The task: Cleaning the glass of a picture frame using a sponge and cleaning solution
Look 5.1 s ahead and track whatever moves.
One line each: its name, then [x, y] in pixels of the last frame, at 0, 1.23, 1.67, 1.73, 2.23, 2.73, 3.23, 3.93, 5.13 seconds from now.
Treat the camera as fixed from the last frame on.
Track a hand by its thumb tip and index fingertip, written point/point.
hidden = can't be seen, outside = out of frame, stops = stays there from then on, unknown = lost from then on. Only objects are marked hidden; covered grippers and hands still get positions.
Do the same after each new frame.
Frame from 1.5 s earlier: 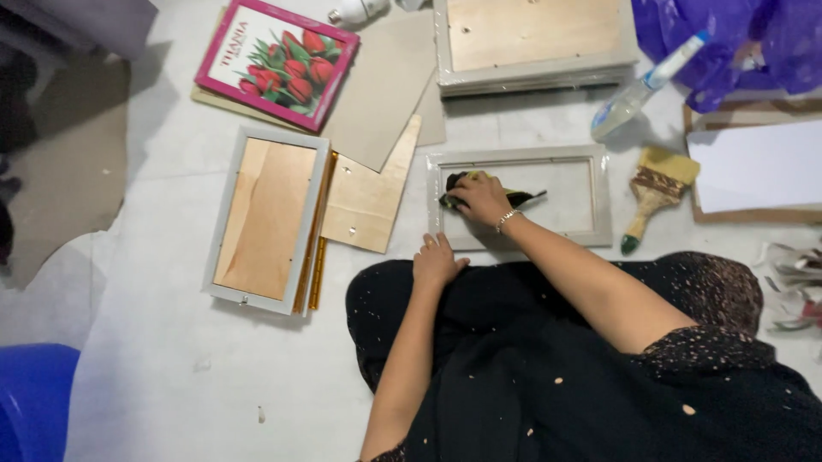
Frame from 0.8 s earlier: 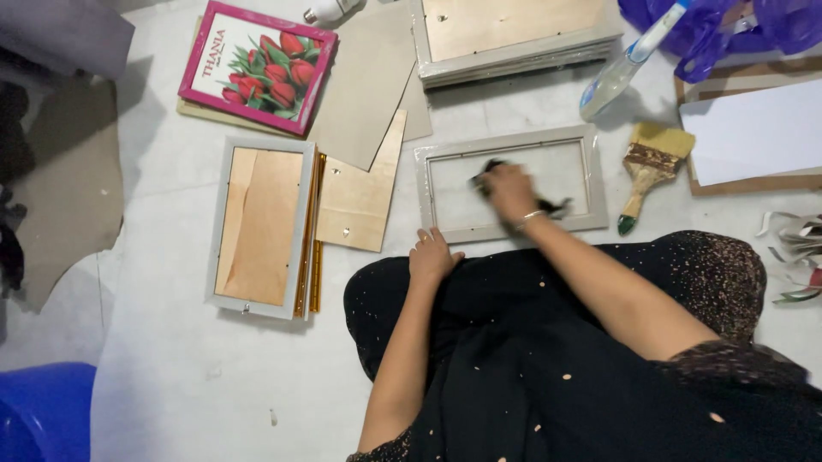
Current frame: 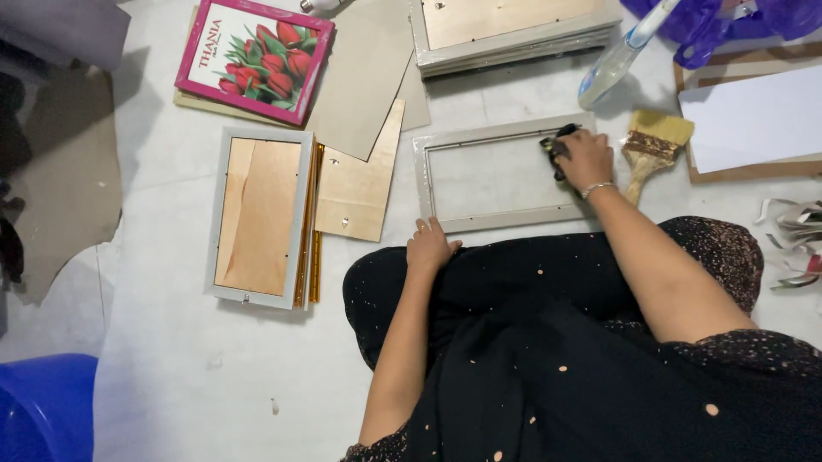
yellow and black cleaning sponge cloth: [565, 154] [558, 165] [479, 195] [469, 200] [569, 171] [464, 192] [469, 189] [519, 202] [558, 158]
right hand: [554, 160]/[552, 144] [551, 177]/[540, 165] [464, 202]/[454, 197] [452, 202]/[442, 199] [559, 180]/[551, 171] [451, 199]/[444, 198] [465, 196]/[457, 191] [513, 205]/[504, 196] [559, 154]/[555, 143]

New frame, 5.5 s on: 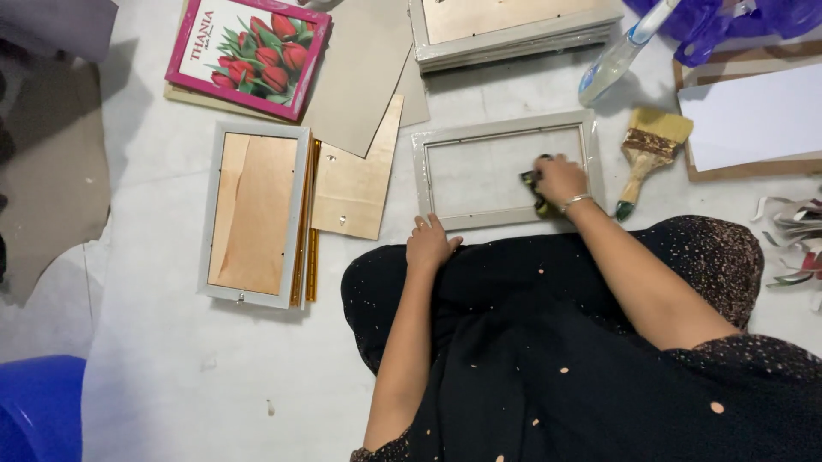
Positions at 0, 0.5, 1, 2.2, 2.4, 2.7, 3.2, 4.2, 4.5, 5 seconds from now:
yellow and black cleaning sponge cloth: [545, 186] [488, 199] [513, 172] [528, 175] [462, 189] [462, 194] [535, 173] [538, 166] [452, 168] [556, 172]
left hand: [460, 240]/[429, 216] [460, 239]/[432, 216] [463, 239]/[431, 216] [463, 241]/[431, 216] [462, 240]/[430, 215] [443, 210]/[430, 201] [550, 199]/[547, 167] [541, 167]/[540, 161] [466, 168]/[452, 156] [558, 179]/[559, 172]
right hand: [539, 183]/[534, 174] [479, 196]/[471, 190] [512, 166]/[508, 154] [529, 151]/[538, 138] [448, 180]/[462, 165] [515, 181]/[515, 171] [628, 166]/[630, 160] [619, 166]/[617, 164] stops

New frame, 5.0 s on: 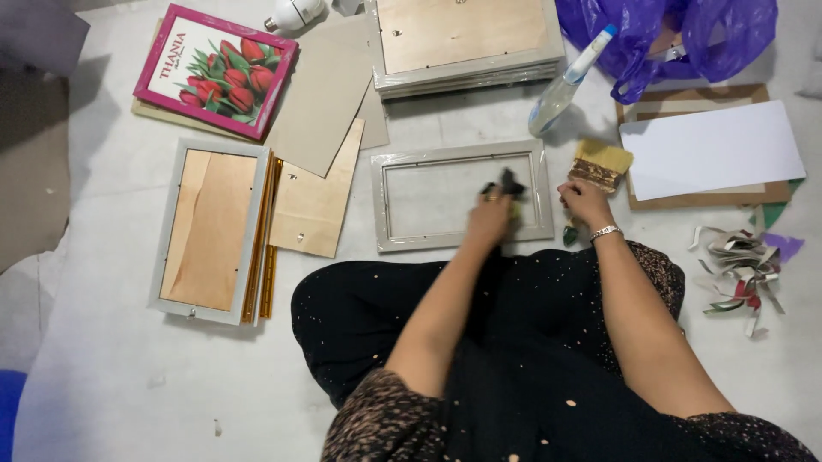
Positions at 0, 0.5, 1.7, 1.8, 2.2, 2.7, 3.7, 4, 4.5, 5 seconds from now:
yellow and black cleaning sponge cloth: [502, 199] [446, 203] [401, 173] [424, 180] [442, 167] [472, 164] [511, 187] [509, 185] [452, 203] [462, 198]
left hand: [503, 206]/[505, 200] [450, 215]/[453, 205] [410, 179]/[408, 169] [433, 195]/[432, 182] [453, 174]/[452, 162] [482, 175]/[484, 169] [519, 195]/[531, 174] [522, 196]/[536, 182] [457, 216]/[465, 189] [487, 210]/[472, 179]

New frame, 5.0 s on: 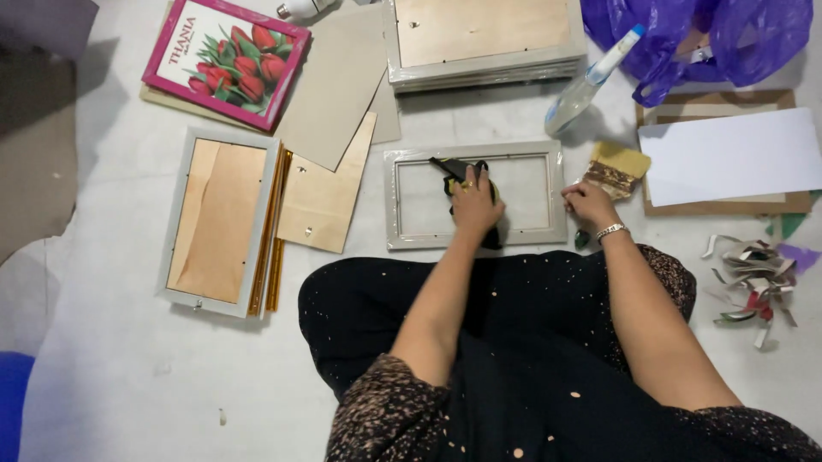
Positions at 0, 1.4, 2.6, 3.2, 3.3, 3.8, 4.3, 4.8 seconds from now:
yellow and black cleaning sponge cloth: [471, 191] [413, 193] [419, 217] [427, 209] [423, 209] [532, 196] [422, 190] [433, 191]
left hand: [497, 204]/[483, 172] [429, 205]/[416, 176] [384, 244]/[381, 217] [384, 283]/[380, 262] [381, 284]/[376, 263] [327, 286]/[317, 270] [338, 306]/[327, 287] [362, 297]/[352, 280]
right hand: [566, 199]/[560, 195] [576, 200]/[568, 196] [577, 197]/[569, 192] [410, 223]/[421, 197] [406, 228]/[413, 203] [523, 200]/[538, 173] [421, 192]/[414, 164] [426, 192]/[431, 173]

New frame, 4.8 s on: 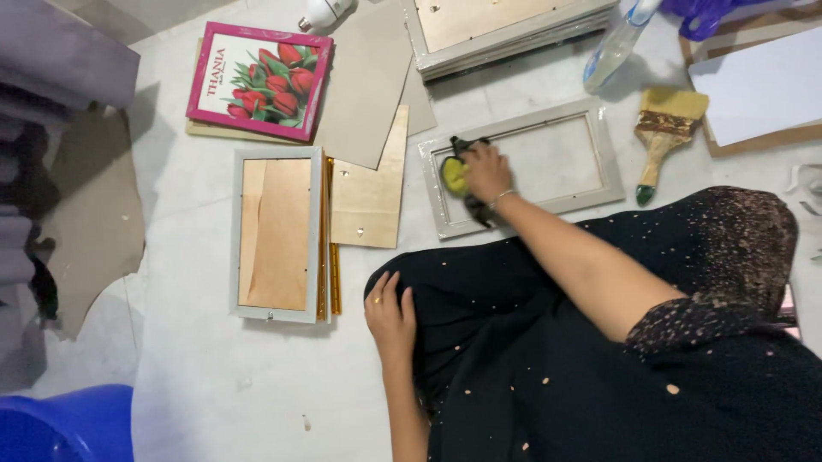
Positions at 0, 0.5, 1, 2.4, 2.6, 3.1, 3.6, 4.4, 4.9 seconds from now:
yellow and black cleaning sponge cloth: [464, 176] [568, 161] [476, 187] [585, 170] [563, 165] [452, 198] [505, 190] [511, 165] [480, 205]
grey picture frame with clear glass: [521, 168] [512, 171] [518, 176] [514, 175] [495, 182] [496, 186] [495, 178] stops
left hand: [410, 289]/[398, 273] [448, 222]/[440, 214] [452, 228]/[442, 218] [439, 219]/[428, 212] [420, 226]/[410, 220] [420, 229]/[411, 220] [428, 229]/[411, 217] [449, 242]/[415, 212] [450, 241]/[415, 211]
right hand: [457, 179]/[458, 159] [565, 161]/[567, 149] [480, 189]/[471, 177] [591, 166]/[595, 139] [570, 167]/[562, 140] [444, 203]/[429, 184] [518, 185]/[500, 178] [526, 175]/[513, 167] [476, 219]/[466, 207]

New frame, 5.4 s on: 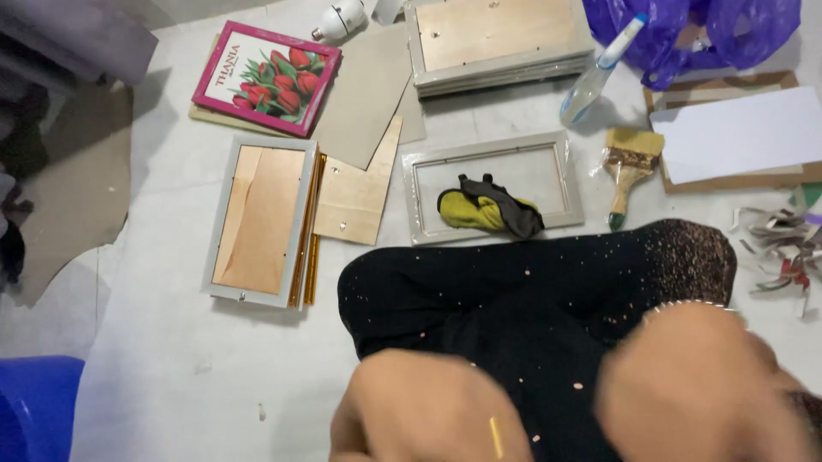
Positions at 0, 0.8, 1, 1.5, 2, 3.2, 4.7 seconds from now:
yellow and black cleaning sponge cloth: [487, 209] [487, 209] [470, 198] [473, 186] [440, 206] [557, 178] [562, 181]
left hand: [556, 447]/[563, 413] [457, 216]/[465, 211] [434, 235]/[411, 209] [433, 248]/[406, 204] [429, 249]/[405, 204] [441, 248]/[407, 205] [446, 251]/[413, 209]
right hand: [645, 425]/[608, 421] [492, 207]/[491, 208] [481, 221]/[470, 200] [484, 205]/[471, 189] [445, 225]/[429, 214] [552, 195]/[550, 181] [551, 185]/[556, 166]

